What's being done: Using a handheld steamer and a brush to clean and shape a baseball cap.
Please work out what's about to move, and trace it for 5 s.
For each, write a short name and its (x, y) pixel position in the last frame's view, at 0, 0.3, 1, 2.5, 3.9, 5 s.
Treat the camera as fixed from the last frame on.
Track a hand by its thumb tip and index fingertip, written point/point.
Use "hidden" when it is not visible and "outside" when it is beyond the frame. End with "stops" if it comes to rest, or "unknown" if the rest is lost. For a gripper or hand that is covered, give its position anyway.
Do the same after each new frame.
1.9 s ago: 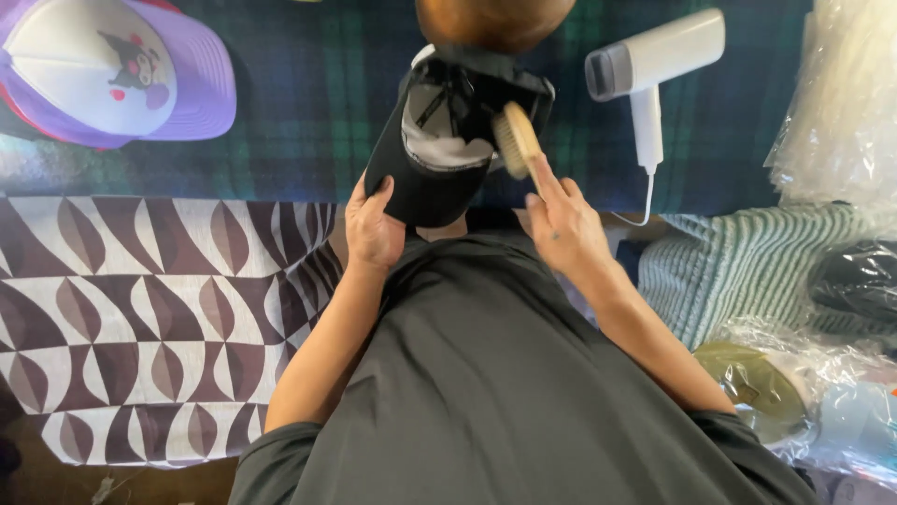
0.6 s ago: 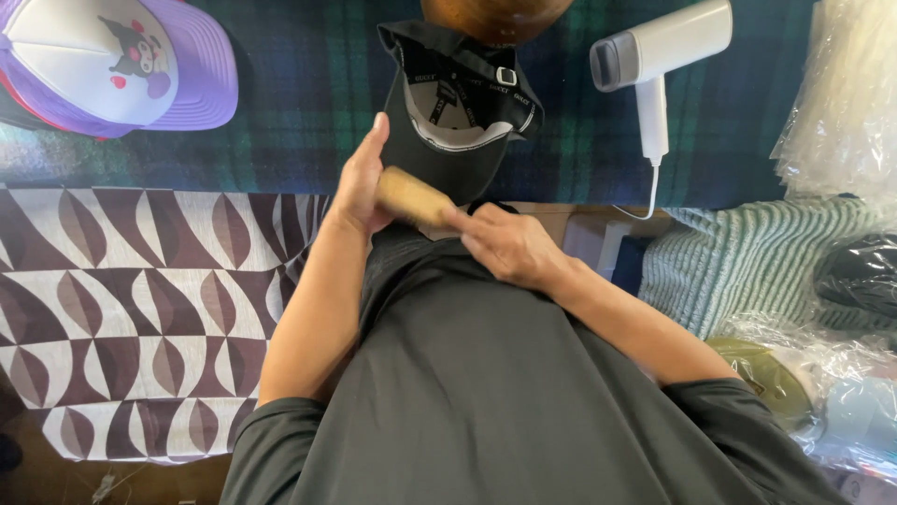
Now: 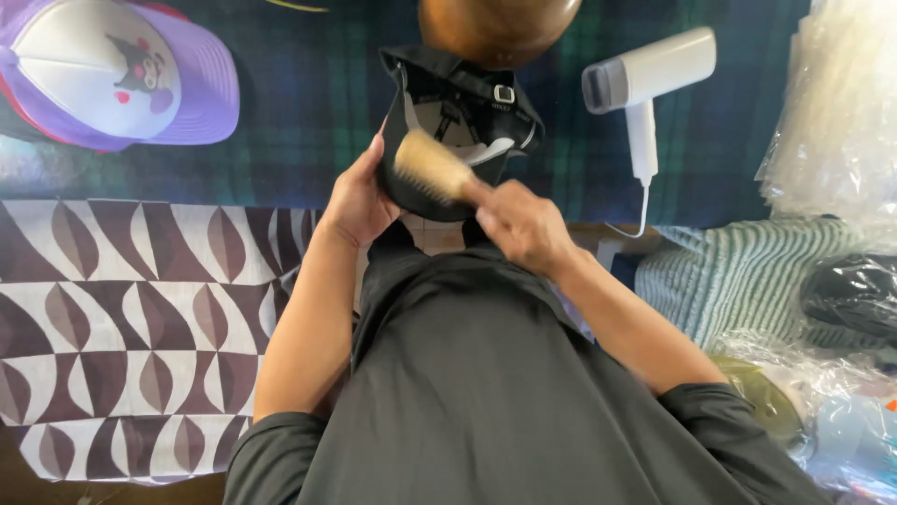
black baseball cap: (455, 129) (455, 124) (460, 132) (483, 122) (488, 143) (457, 129)
wooden bristle brush: (440, 170) (413, 217) (451, 146) (481, 204) (553, 168) (559, 88)
left hand: (379, 132)/(402, 122) (373, 126)/(405, 116) (389, 135)/(400, 110) (434, 167)/(418, 129) (413, 155)/(418, 123) (418, 143)/(396, 129)
right hand: (472, 216)/(471, 200) (460, 241)/(440, 222) (483, 196)/(477, 163) (515, 252)/(510, 221) (567, 212)/(576, 181) (535, 141)/(558, 146)

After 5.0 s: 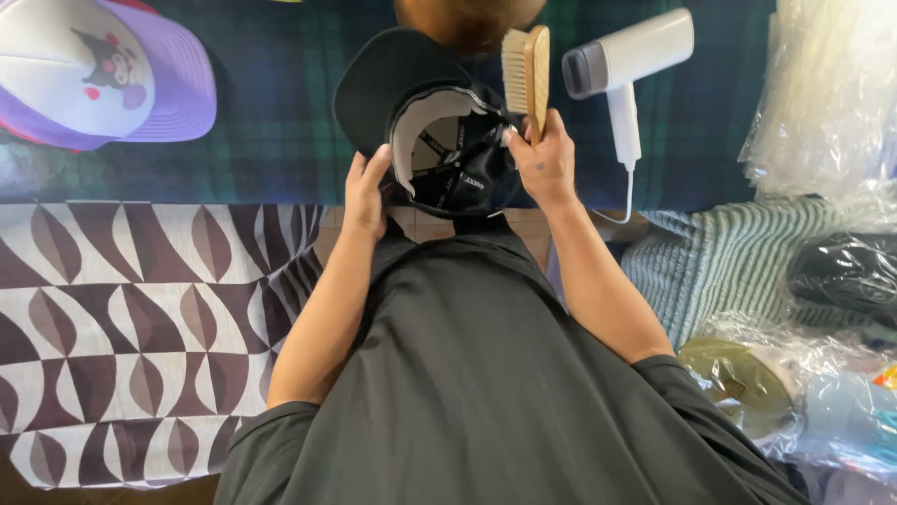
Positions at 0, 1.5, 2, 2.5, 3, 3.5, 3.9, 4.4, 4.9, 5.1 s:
black baseball cap: (432, 126) (441, 114) (436, 101) (466, 103) (453, 88) (458, 97) (437, 91) (452, 87) (462, 91) (462, 91)
wooden bristle brush: (530, 81) (507, 164) (483, 175) (454, 179) (500, 172) (487, 140) (501, 135) (456, 148) (454, 158) (443, 191)
left hand: (392, 142)/(372, 130) (406, 138)/(405, 129) (404, 133)/(403, 127) (424, 115)/(425, 130) (393, 103)/(390, 82) (407, 113)/(403, 127) (383, 122)/(388, 138) (395, 109)/(397, 128) (398, 87)/(399, 99) (407, 78)/(402, 82)
right hand: (510, 135)/(533, 139) (508, 212)/(524, 183) (496, 220)/(507, 191) (473, 230)/(481, 193) (522, 218)/(524, 185) (506, 191)/(517, 163) (513, 184)/(519, 165) (467, 199)/(472, 177) (501, 200)/(490, 168) (487, 220)/(469, 187)

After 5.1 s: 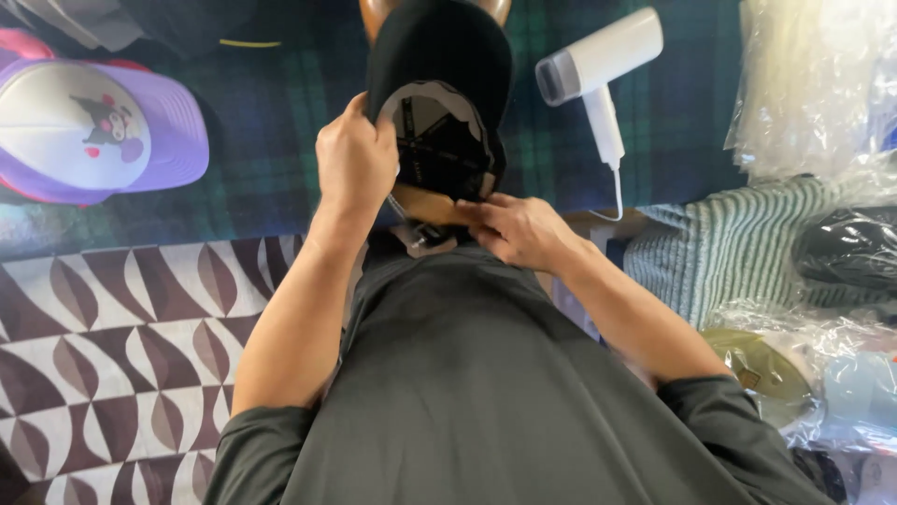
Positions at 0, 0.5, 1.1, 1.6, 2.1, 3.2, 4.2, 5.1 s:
black baseball cap: (439, 112) (423, 101) (406, 112) (446, 126) (418, 102) (411, 117) (397, 86) (399, 85)
wooden bristle brush: (432, 208) (462, 169) (480, 158) (464, 141) (431, 199) (427, 134) (477, 156) (496, 179)
left hand: (385, 106)/(381, 109) (363, 124)/(370, 133) (345, 141)/(357, 169) (390, 136)/(382, 107) (360, 120)/(364, 128) (359, 146)/(366, 167) (342, 116)/(328, 106) (313, 69)/(321, 52)
right hand: (477, 232)/(457, 202) (491, 209)/(489, 184) (498, 201)/(501, 184) (499, 188)/(496, 161) (477, 225)/(495, 225) (457, 180)/(456, 157) (503, 205)/(507, 179) (516, 226)/(547, 230)

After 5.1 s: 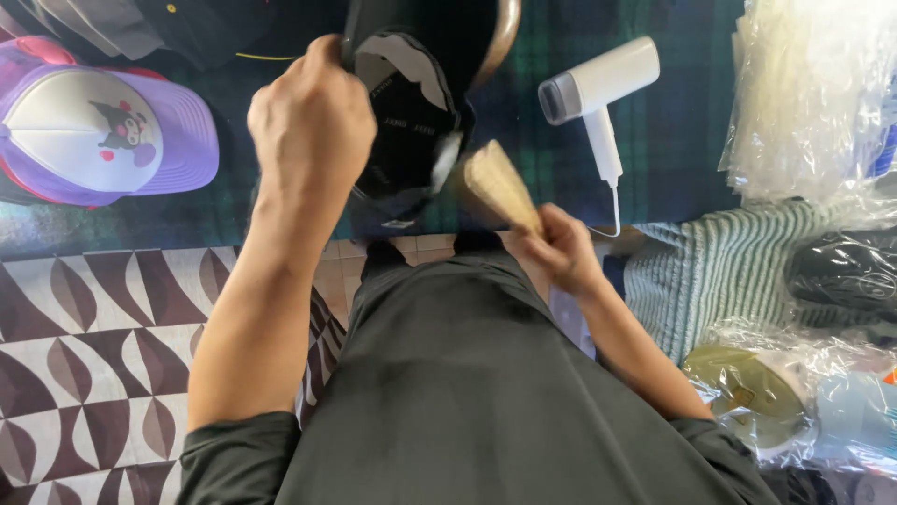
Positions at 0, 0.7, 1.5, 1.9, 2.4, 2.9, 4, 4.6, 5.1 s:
black baseball cap: (413, 98) (382, 164) (422, 180) (428, 191) (427, 201) (431, 207) (443, 202) stops
wooden bristle brush: (502, 191) (485, 88) (479, 99) (505, 91) (494, 87) (476, 150) (497, 146) (489, 146) (498, 135)
left hand: (333, 80)/(341, 64) (357, 193)/(346, 186) (442, 141)/(443, 133) (426, 153)/(422, 149) (414, 152)/(407, 166) (413, 152)/(410, 168) (413, 156)/(413, 173) (411, 156)/(412, 172) (411, 149)/(406, 163)
right hand: (520, 237)/(550, 242) (482, 164)/(509, 153) (483, 150)/(501, 148) (496, 160)/(520, 158) (478, 146)/(499, 146) (491, 191)/(513, 200) (503, 184)/(524, 192) (497, 185)/(516, 190) (505, 182)/(523, 183)

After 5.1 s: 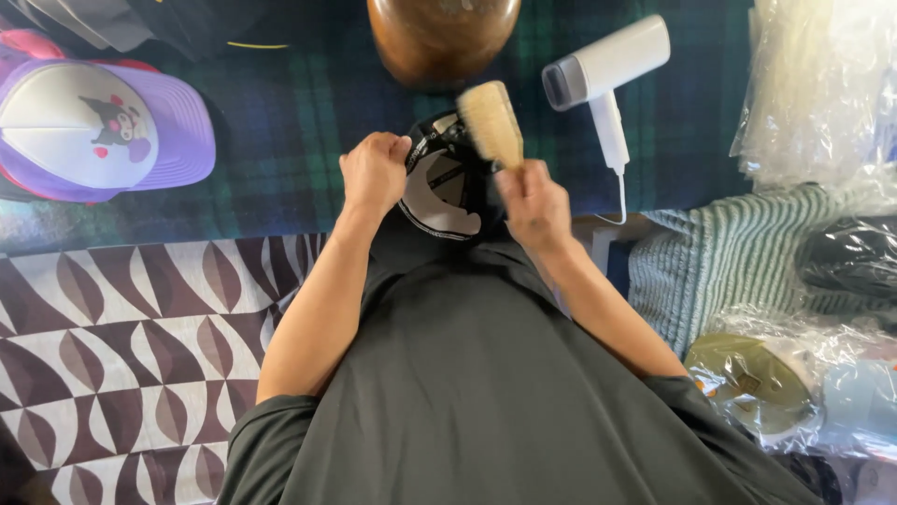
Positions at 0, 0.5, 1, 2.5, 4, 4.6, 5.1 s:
black baseball cap: (442, 189) (439, 185) (408, 182) (383, 126) (397, 160) (393, 156) (378, 144)
wooden bristle brush: (495, 126) (499, 130) (490, 139) (417, 204) (428, 136) (445, 139) (459, 158)
left hand: (406, 142)/(401, 156) (396, 146)/(397, 160) (358, 167)/(361, 165) (322, 158)/(322, 147) (332, 151)/(332, 135) (359, 141)/(357, 124) (332, 103)/(371, 126)
right hand: (502, 175)/(520, 175) (502, 169)/(521, 174) (503, 189)/(509, 185) (448, 233)/(451, 221) (459, 159)/(465, 151) (454, 158)/(472, 164) (459, 173)/(483, 170)

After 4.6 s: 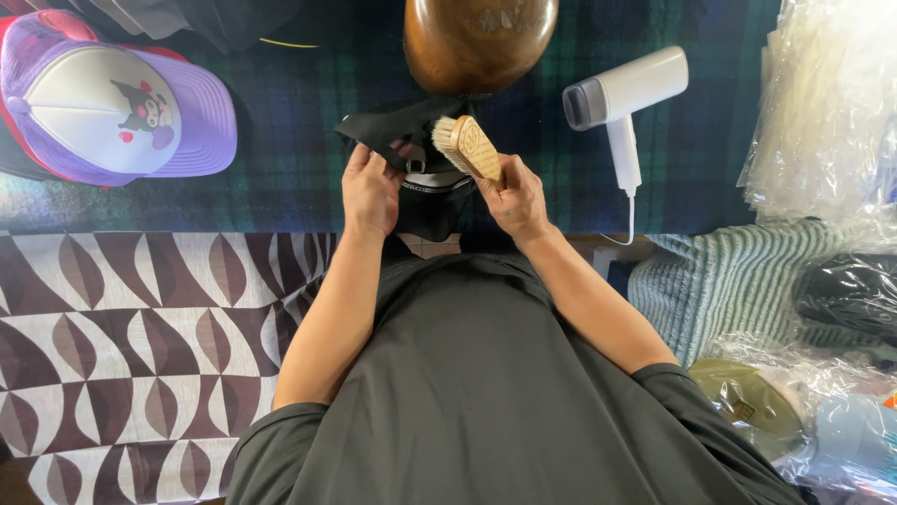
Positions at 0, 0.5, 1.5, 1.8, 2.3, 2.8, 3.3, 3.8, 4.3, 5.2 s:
black baseball cap: (416, 161) (407, 149) (435, 209) (451, 200) (473, 179) (486, 24) (481, 37) (479, 39) (475, 88) (469, 88)
wooden bristle brush: (469, 149) (482, 169) (491, 107) (537, 123) (625, 69) outside outside outside (613, 4) outside
left hand: (382, 144)/(382, 128) (366, 105)/(401, 131) (451, 186)/(452, 206) (443, 218)/(429, 199) (412, 138)/(420, 125) outside outside outside (396, 25)/(409, 17) (420, 162)/(424, 161)
right hand: (477, 168)/(494, 175) (480, 183)/(504, 182) (474, 172)/(476, 156) (509, 189)/(521, 183) (560, 162)/(575, 147) outside outside outside (544, 63)/(563, 46) outside

